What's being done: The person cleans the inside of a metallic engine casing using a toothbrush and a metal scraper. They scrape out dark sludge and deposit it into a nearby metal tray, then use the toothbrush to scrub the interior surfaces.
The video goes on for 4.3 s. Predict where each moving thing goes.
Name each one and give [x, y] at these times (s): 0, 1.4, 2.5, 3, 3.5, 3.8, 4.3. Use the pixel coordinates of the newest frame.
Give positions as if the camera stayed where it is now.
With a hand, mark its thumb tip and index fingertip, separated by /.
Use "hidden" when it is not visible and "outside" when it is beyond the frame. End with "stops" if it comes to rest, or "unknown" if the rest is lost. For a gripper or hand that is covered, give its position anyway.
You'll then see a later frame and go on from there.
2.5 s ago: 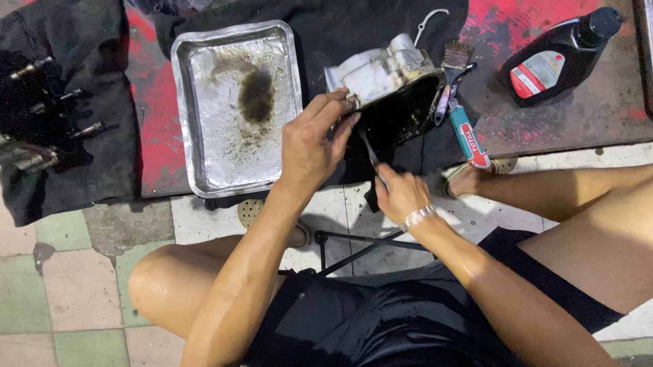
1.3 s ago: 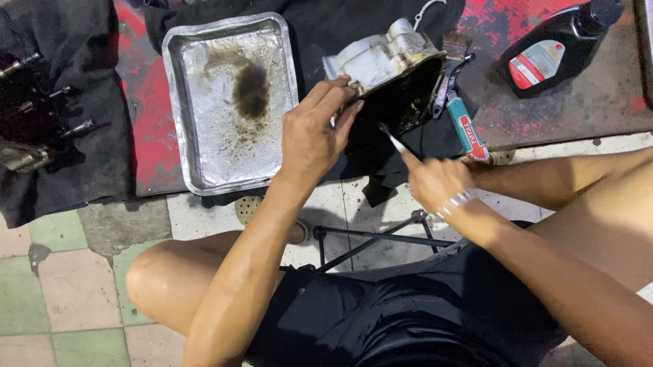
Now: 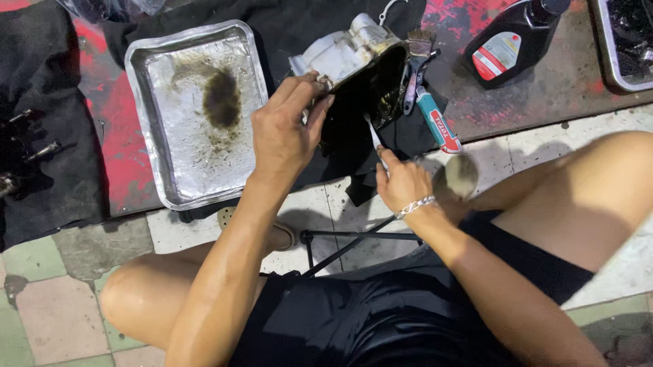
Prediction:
white toothbrush: [377, 146] [373, 154] [353, 153] [359, 164] [362, 147] [370, 157] [364, 133]
left hand: [329, 100]/[319, 91] [326, 93]/[317, 77] [328, 91]/[318, 80] [327, 93]/[318, 78] [328, 92]/[319, 75] [328, 91]/[319, 73] [329, 91]/[319, 81]
right hand: [381, 165]/[381, 149] [390, 182]/[383, 161] [358, 170]/[356, 154] [368, 186]/[364, 169] [367, 165]/[366, 150] [382, 184]/[378, 165] [378, 153]/[371, 136]

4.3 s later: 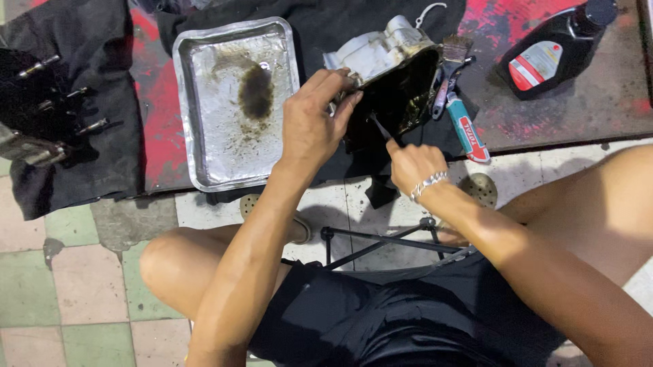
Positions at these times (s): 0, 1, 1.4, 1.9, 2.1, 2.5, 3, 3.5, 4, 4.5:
silver engine casing with oily interior: [386, 80] [390, 77] [393, 76] [388, 77] [381, 79] [359, 75] [356, 68] [374, 101] [400, 115] [368, 96]
white toothbrush: [388, 138] [383, 143] [371, 153] [380, 152] [396, 152] [438, 113] [439, 95] [488, 71] [477, 31] [362, 2]
left hand: [358, 93]/[350, 83] [362, 94]/[353, 82] [361, 94]/[353, 83] [358, 92]/[348, 75] [346, 87]/[338, 67] [312, 86]/[301, 57] [306, 85]/[294, 72] [307, 95]/[309, 119] [343, 132]/[355, 152] [339, 148]/[362, 157]
right hand: [400, 158]/[394, 141] [386, 157]/[386, 147] [374, 168]/[374, 159] [386, 171]/[386, 156] [399, 170]/[403, 152] [440, 149]/[434, 150] [436, 107]/[424, 110] [483, 95]/[469, 95] [479, 43]/[468, 52] [383, 14]/[379, 21]

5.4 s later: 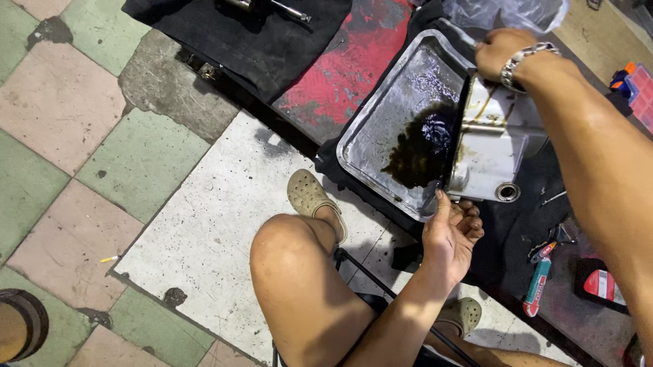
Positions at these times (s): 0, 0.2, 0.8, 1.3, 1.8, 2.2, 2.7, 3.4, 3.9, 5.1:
silver engine casing with oily interior: [492, 138] [487, 138] [495, 189] [487, 215] [504, 206] [515, 218] [542, 237] [550, 241] stops
white toothbrush: [462, 36] [455, 41] [554, 96] [573, 245] [562, 274] [572, 274] [522, 264] [519, 278] [512, 272] [488, 277]
left hand: [435, 194]/[465, 207] [432, 195]/[461, 207] [447, 227]/[458, 243] [434, 194]/[425, 200] [465, 223]/[437, 204] [473, 247]/[436, 217] [518, 247]/[497, 178] [527, 255]/[510, 174] [534, 256]/[515, 173] [535, 256]/[514, 173]
right hand: [476, 44]/[488, 42] [470, 50]/[482, 51] [557, 121]/[546, 128] [567, 259]/[552, 261] [551, 286]/[540, 275] [557, 285]/[543, 278] [512, 290]/[504, 282] [512, 305]/[518, 284] [506, 299]/[511, 276] [485, 316]/[489, 282]

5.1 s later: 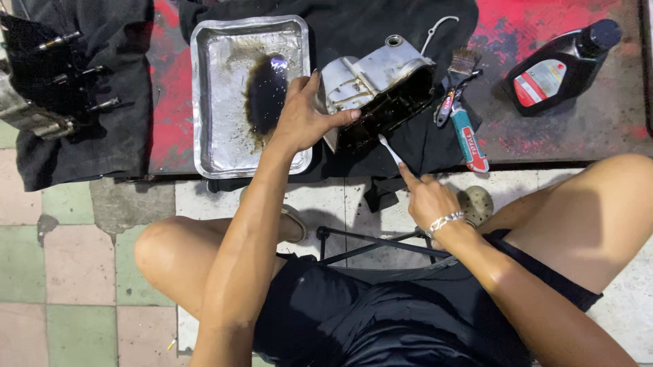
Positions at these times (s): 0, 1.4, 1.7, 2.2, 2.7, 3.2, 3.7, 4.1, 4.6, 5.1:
white toothbrush: [395, 157] [400, 150] [409, 140] [425, 128] [426, 120] [430, 127] [448, 116] [444, 109] [436, 114] [442, 119]
left hand: [358, 120]/[313, 75] [357, 121]/[347, 90] stops
right hand: [415, 189]/[401, 160] [418, 172]/[406, 150] [421, 169]/[414, 145] [449, 166]/[431, 134] [445, 156]/[430, 122] [449, 163]/[436, 130] [479, 143]/[451, 119] [482, 134]/[452, 112] [476, 134]/[447, 118] [469, 149]/[443, 119]

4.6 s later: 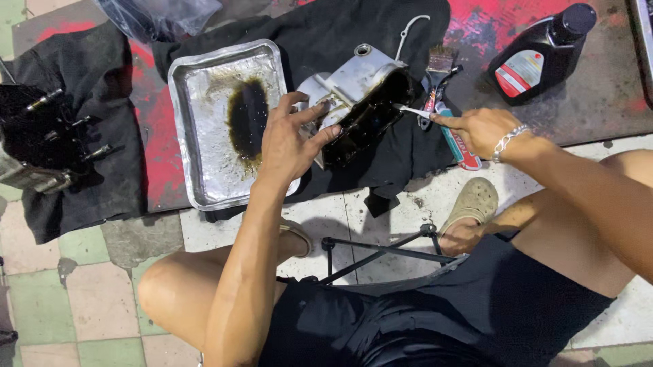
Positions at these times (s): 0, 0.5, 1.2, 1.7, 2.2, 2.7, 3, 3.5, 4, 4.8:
white toothbrush: [422, 114] [429, 119] [394, 142] [377, 137] [371, 160] [370, 145] [374, 147] [392, 132] [381, 149] [375, 141]
right hand: [467, 130]/[435, 117] [461, 148]/[431, 119] [407, 172]/[398, 147] [389, 169]/[380, 145] [389, 185]/[374, 161] [404, 181]/[378, 149] [406, 180]/[380, 151] [414, 160]/[395, 133] [405, 176]/[391, 151] [394, 161]/[375, 145]

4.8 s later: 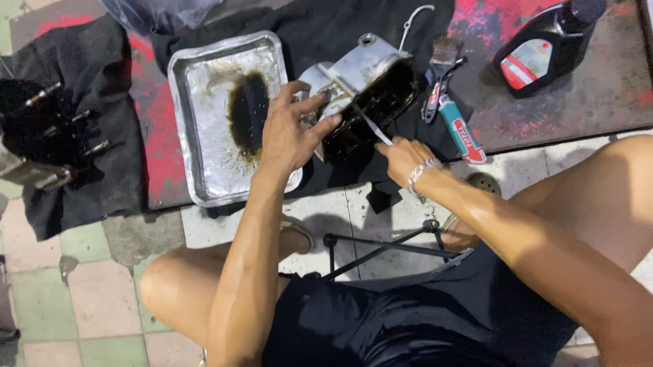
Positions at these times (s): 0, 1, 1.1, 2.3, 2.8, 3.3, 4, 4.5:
white toothbrush: [379, 133] [379, 126] [384, 116] [384, 118] [387, 117] [392, 113] [391, 115] [397, 125]
right hand: [397, 153]/[379, 137] [397, 141]/[391, 123] [401, 135]/[394, 117] [404, 141]/[392, 120] [408, 142]/[395, 119] [409, 138]/[399, 116] [406, 137]/[394, 117] [408, 150]/[405, 131]

